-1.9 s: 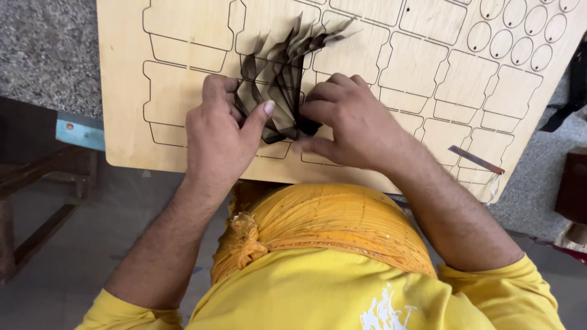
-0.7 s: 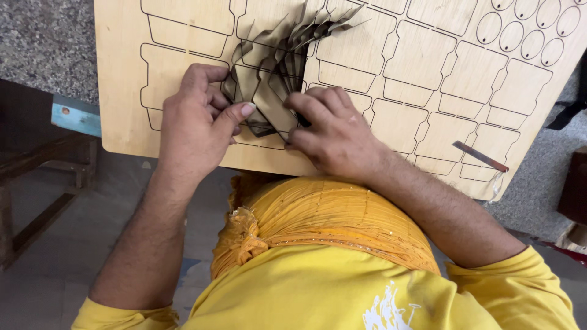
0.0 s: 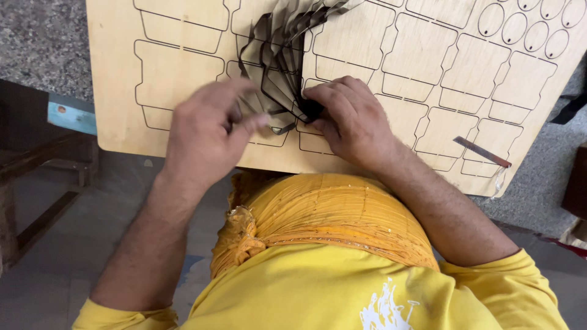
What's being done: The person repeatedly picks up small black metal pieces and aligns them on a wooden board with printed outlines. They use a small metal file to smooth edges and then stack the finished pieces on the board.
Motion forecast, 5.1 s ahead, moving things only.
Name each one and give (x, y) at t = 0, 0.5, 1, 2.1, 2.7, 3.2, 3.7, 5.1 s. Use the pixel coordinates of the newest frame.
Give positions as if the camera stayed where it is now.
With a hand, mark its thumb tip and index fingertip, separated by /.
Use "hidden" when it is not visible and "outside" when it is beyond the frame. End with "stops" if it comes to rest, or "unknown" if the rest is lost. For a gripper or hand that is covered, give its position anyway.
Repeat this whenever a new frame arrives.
bundle of bent black metal strips: (275, 72) (275, 69) (268, 73) (264, 69) (281, 66) (292, 61) (291, 51) (307, 67)
left hand: (270, 120)/(251, 86) (272, 128)/(272, 120) (262, 133)/(262, 124) (280, 142)/(280, 126) (261, 98)/(248, 44) (273, 80)/(295, 72) (275, 97)/(286, 18) (297, 116)/(304, 10)
right hand: (309, 123)/(309, 91) (310, 122)/(306, 94) (294, 130)/(290, 100) (293, 139)/(290, 81) (283, 133)/(295, 93) (293, 121)/(300, 96) (288, 121)/(304, 87) (314, 124)/(332, 90)

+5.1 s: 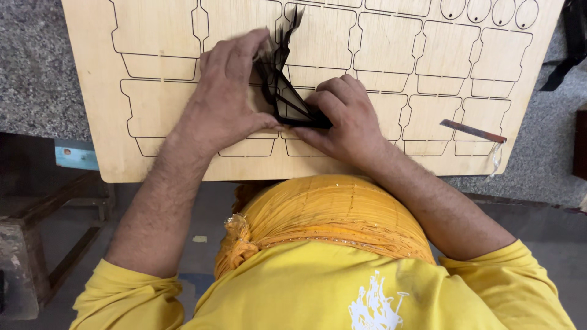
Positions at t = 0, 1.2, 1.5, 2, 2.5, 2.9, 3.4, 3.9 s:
bundle of bent black metal strips: (280, 81) (284, 81) (282, 81) (297, 77) (320, 105) (390, 111) (578, 143) outside
left hand: (280, 128)/(264, 31) (295, 126)/(271, 26) (292, 128)/(280, 27) (284, 129)/(258, 28) (308, 128)/(306, 107) (404, 129)/(394, 118) outside/(576, 151) outside
right hand: (298, 132)/(308, 98) (307, 115)/(311, 102) (307, 132)/(308, 99) (318, 128)/(322, 98) (329, 149)/(339, 125) (384, 170)/(405, 145) (533, 202)/(555, 188) outside

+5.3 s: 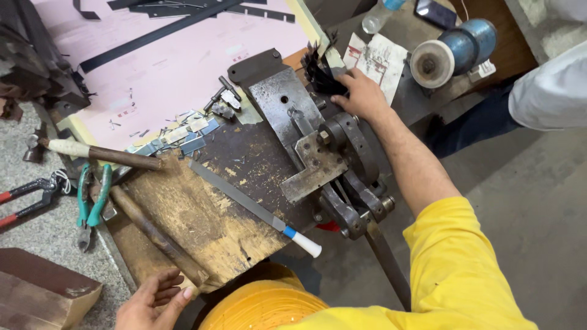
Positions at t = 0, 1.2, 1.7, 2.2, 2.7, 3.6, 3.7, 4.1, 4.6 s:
left hand: (189, 287)/(174, 271) outside outside outside outside outside outside outside outside
right hand: (333, 101)/(337, 78) (296, 141)/(307, 117) (84, 297)/(77, 271) outside outside outside outside outside outside

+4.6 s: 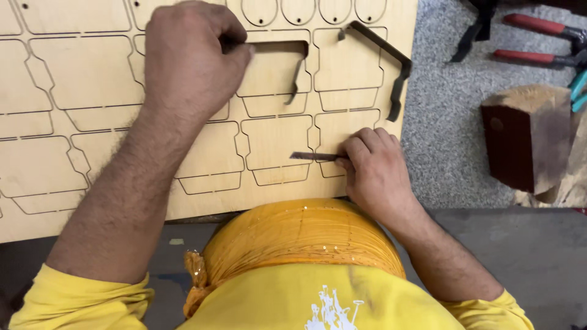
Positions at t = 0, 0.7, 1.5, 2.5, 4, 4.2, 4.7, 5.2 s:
small flat metal file blade: (328, 157) (334, 126) (298, 55) (313, 4) outside outside (364, 1) (289, 14)
bent black metal strip: (283, 47) (289, 40) (289, 63) (291, 43) (299, 38) (300, 37) (294, 17) (293, 27)
left hand: (246, 45)/(241, 37) (262, 46)/(260, 35) (264, 55)/(264, 45) (256, 64)/(244, 23) (254, 50)/(251, 16) (256, 48)/(253, 14) (266, 61)/(254, 1) (268, 55)/(258, 13)
right hand: (341, 160)/(343, 151) (361, 143)/(357, 136) (322, 90)/(320, 49) (332, 55)/(332, 27) (334, 80)/(339, 41) (331, 81)/(341, 43) (364, 99)/(377, 64) (334, 108)/(316, 72)

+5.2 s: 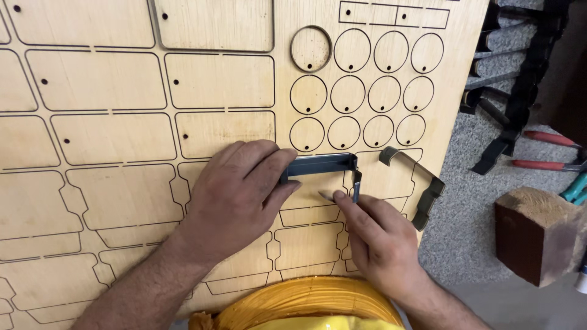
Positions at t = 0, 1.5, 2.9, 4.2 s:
small flat metal file blade: (334, 200) (319, 169) (353, 215) (414, 176)
bent black metal strip: (325, 164) (329, 162) (327, 164) (286, 211)
bent black metal strip: (421, 168) (421, 168) (421, 168) (328, 163)
left hand: (298, 185)/(292, 152) (296, 181)/(303, 161) (300, 177)/(297, 165) (288, 200)/(289, 170)
right hand: (354, 219)/(340, 193) (345, 204)/(323, 166) (375, 231)/(362, 200) (372, 180)/(380, 166)

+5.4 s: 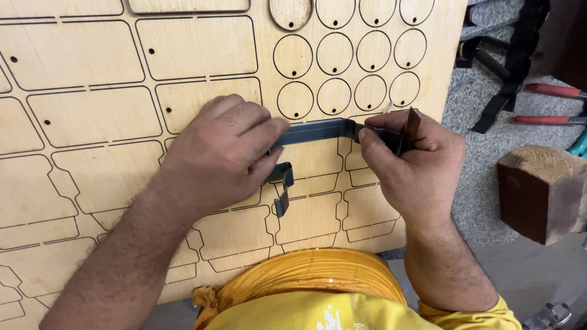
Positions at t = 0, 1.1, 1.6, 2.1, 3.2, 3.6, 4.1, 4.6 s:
small flat metal file blade: (409, 131) (406, 134) (408, 162) (308, 134) (310, 151) (426, 161) (404, 146) (381, 129)
bent black metal strip: (280, 173) (278, 174) (279, 172) (278, 170) (280, 170) (275, 171) (246, 219) (243, 231)
bent black metal strip: (321, 130) (321, 130) (323, 129) (323, 127) (323, 127) (306, 137) (251, 198) (270, 212)
bent black metal strip: (507, 93) (507, 93) (507, 93) (507, 93) (507, 93) (507, 93) (488, 87) (336, 138)
left hand: (279, 151)/(283, 126) (284, 154)/(281, 142) (277, 147)/(286, 135) (271, 147)/(287, 134) (274, 146)/(287, 138) (264, 158)/(266, 145) (212, 238)/(219, 212) (273, 183)/(268, 128)
right hand: (366, 131)/(370, 125) (365, 130)/(370, 123) (407, 162)/(443, 123) (343, 173)/(314, 132) (350, 193)/(316, 143) (424, 178)/(434, 149) (479, 101)/(493, 101) (380, 133)/(382, 127)

